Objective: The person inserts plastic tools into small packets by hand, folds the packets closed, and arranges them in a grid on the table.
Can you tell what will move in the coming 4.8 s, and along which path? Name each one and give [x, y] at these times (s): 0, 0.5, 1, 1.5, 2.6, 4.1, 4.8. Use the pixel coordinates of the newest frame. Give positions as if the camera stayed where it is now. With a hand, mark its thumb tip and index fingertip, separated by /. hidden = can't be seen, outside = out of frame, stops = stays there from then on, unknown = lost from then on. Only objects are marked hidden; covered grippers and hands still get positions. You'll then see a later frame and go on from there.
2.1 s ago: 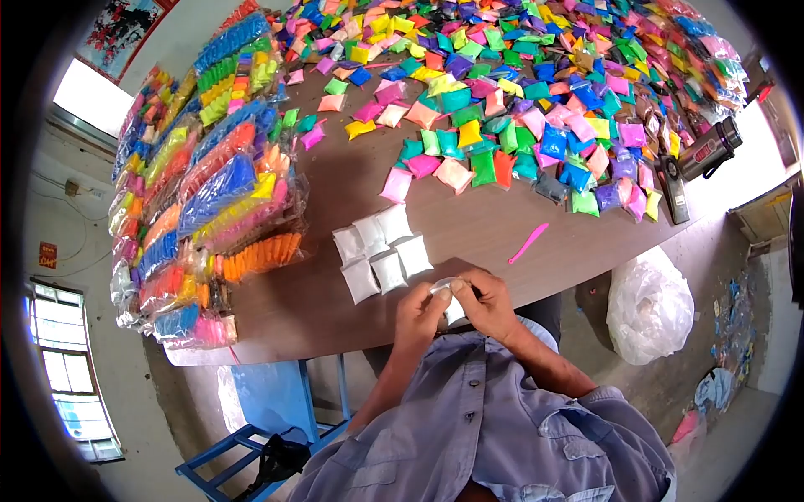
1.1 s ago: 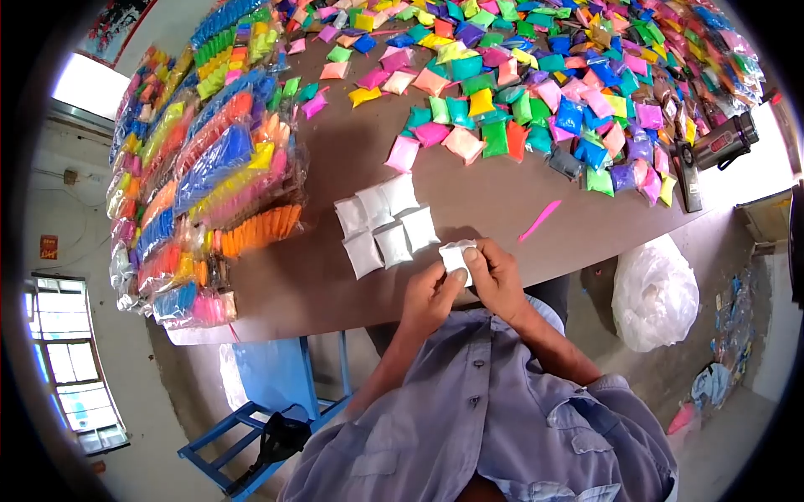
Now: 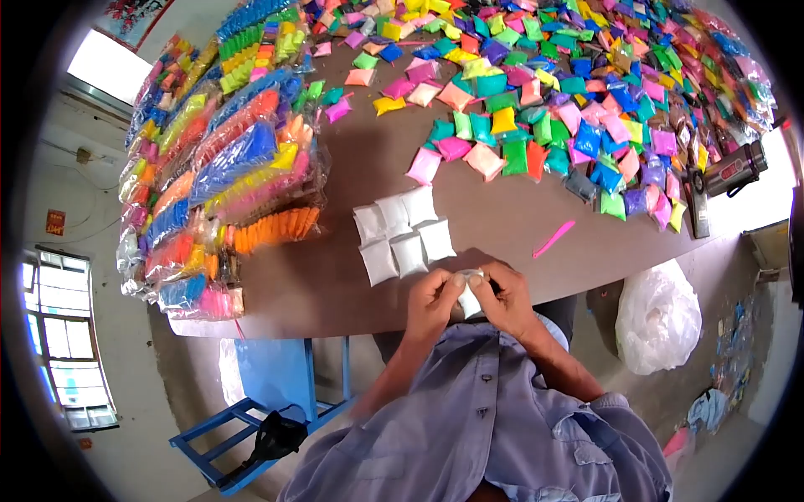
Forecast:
small white packet: [469, 296] [470, 300] [473, 293] [472, 286] [471, 289] [472, 285] [586, 273]
left hand: [461, 278]/[462, 288] [461, 279]/[460, 292] [470, 287]/[459, 302] [473, 291]/[472, 294] [468, 282]/[461, 299] [425, 303]/[424, 306] [550, 251]/[545, 244]
right hand: [474, 279]/[475, 277] [478, 277]/[477, 282] [484, 269]/[480, 279] [482, 267]/[479, 276] [482, 272]/[479, 274] [478, 273]/[483, 271] [598, 264]/[600, 263]

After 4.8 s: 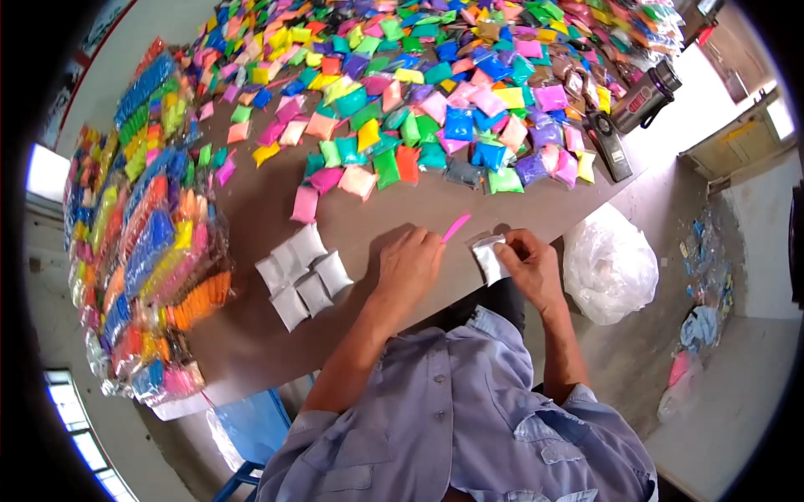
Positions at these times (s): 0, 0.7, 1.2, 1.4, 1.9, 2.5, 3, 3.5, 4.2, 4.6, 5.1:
small white packet: [490, 260] [486, 253] [465, 271] [463, 270] [467, 271] [461, 267] [461, 269] [470, 270] [483, 263] [473, 272] [467, 275]
pink plastic tool: [451, 231] [431, 217] [433, 250] [445, 253] [459, 250] [444, 248] [442, 250] [457, 246] [420, 247] [459, 267] [453, 261]
left hand: [444, 251]/[436, 245] [426, 232]/[423, 226] [424, 262]/[422, 260] [440, 262]/[434, 262] [450, 263]/[443, 265] [437, 259]/[431, 260] [436, 261]/[430, 262] [452, 256]/[445, 261] [418, 261]/[414, 265] [451, 280]/[448, 278] [446, 268]/[440, 270]
right hand: [500, 247]/[504, 245] [494, 280]/[500, 253] [469, 297]/[475, 271] [467, 297]/[475, 270] [468, 294]/[474, 268] [466, 298]/[471, 272] [472, 301]/[472, 275] [478, 299]/[475, 276] [490, 282]/[496, 261] [487, 273]/[490, 263] [478, 272]/[486, 276]

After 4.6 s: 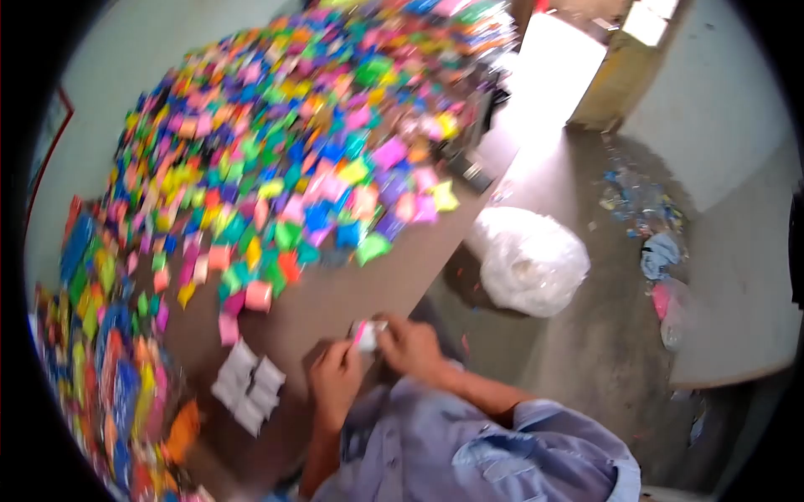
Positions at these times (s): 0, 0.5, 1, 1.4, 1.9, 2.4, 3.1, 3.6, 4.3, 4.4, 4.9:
pink plastic tool: [358, 335] [351, 333] [342, 338] [341, 342] [350, 326] [350, 328] [348, 342] [335, 345] [357, 352] [342, 345] [342, 342]
left hand: [351, 349]/[348, 348] [347, 340]/[343, 343] [341, 348]/[338, 352] [342, 353]/[340, 355] [348, 337]/[345, 340] [346, 339]/[343, 340] [344, 352]/[341, 356] [337, 357]/[333, 360] [356, 365]/[353, 366] [343, 359]/[341, 361] [338, 356]/[335, 355]
right hand: [379, 331]/[381, 322] [374, 333]/[384, 333] [380, 335]/[389, 336] [380, 335]/[384, 331] [377, 335]/[386, 332] [377, 335]/[386, 333] [378, 338]/[374, 326] [382, 339]/[376, 328] stops

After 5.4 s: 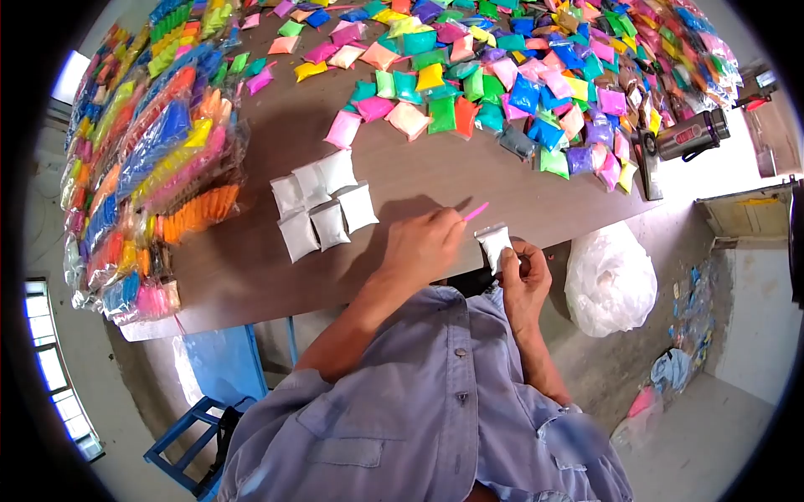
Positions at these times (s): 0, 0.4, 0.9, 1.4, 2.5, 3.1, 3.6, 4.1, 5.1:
small white packet: [494, 246] [496, 238] [489, 234] [488, 240] [347, 233] [332, 225] stops
pink plastic tool: [471, 215] [326, 187] [235, 222] [236, 227] stops
left hand: [459, 225]/[454, 224] [319, 207]/[317, 207] [236, 236]/[237, 237] [236, 239]/[239, 241] stops
right hand: [508, 250]/[509, 248] [502, 250]/[517, 240] [471, 268]/[482, 227] [471, 271]/[484, 227] [356, 250]/[327, 226] [335, 242]/[313, 220] [332, 248]/[309, 220] [428, 241]/[425, 227] [443, 235]/[434, 218]

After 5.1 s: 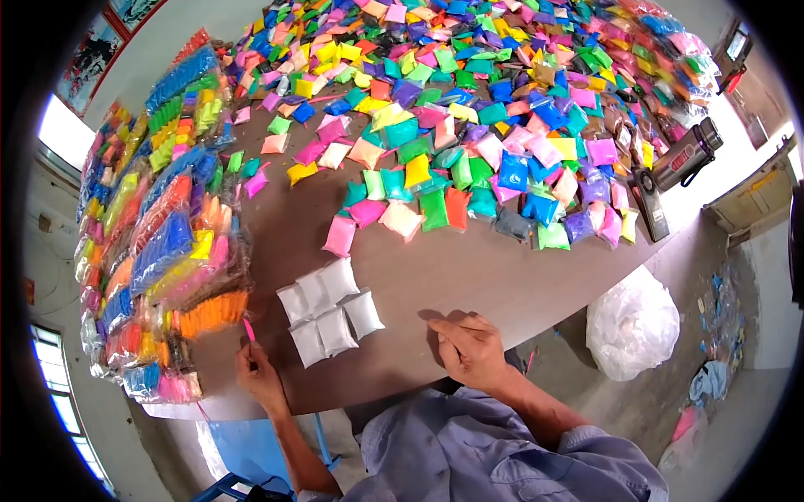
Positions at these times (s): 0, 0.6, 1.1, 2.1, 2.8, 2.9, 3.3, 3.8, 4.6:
pink plastic tool: [250, 334] [252, 333] [251, 331] [250, 335] [252, 332] [251, 331] [247, 336] [376, 333] [504, 305]
small white packet: hidden hidden hidden [535, 80] [573, 136] [570, 180] [554, 265] [514, 293] [514, 298]
left hand: [253, 346]/[255, 346] [254, 345]/[252, 343] [255, 345]/[255, 345] [251, 345]/[253, 347] [255, 344]/[256, 346] [257, 344]/[256, 344] [251, 346]/[249, 341] [369, 348]/[367, 339] [497, 313]/[499, 309]
right hand: [447, 335]/[435, 321] [452, 329]/[446, 317] [576, 156]/[585, 137] [535, 88]/[544, 84] [583, 142]/[580, 160] [581, 186]/[577, 200] [570, 268]/[559, 268] [531, 312]/[529, 299] [523, 314]/[525, 302]

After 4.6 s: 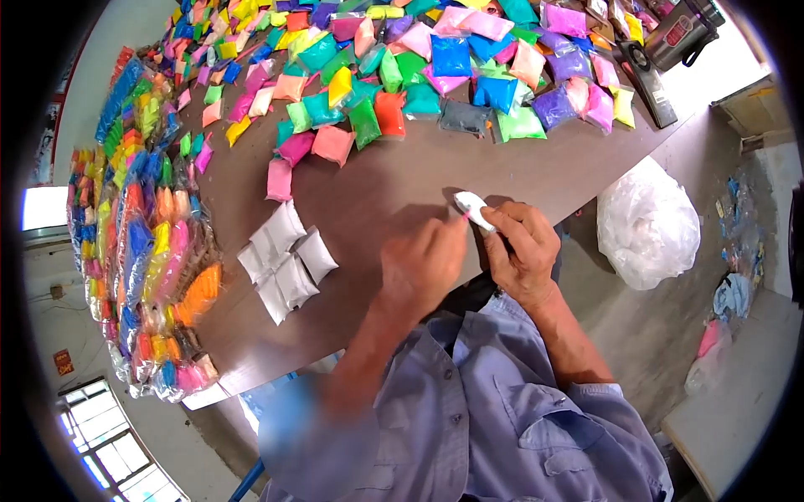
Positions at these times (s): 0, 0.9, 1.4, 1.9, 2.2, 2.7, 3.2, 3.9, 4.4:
pink plastic tool: [464, 220] [451, 198] [454, 218] [456, 221] [457, 218] [476, 222] [462, 219] [452, 217] [461, 206]
small white packet: [475, 210] [473, 211] [469, 214] [469, 214] [468, 214] [468, 218] [471, 221] [471, 231] [471, 232]
left hand: [458, 231]/[456, 226] [448, 221]/[443, 227] [452, 232]/[449, 234] [453, 239]/[447, 247] [450, 236]/[452, 233] [465, 241]/[463, 242] [456, 237]/[453, 240] [438, 230]/[438, 225] [443, 225]/[447, 220]
right hand: [492, 228]/[488, 213] [491, 226]/[487, 215] [489, 236]/[475, 226] [486, 236]/[473, 227] [486, 236]/[475, 229] [492, 249]/[476, 240] [488, 254]/[474, 242] [496, 249]/[484, 243] [495, 248]/[486, 244]

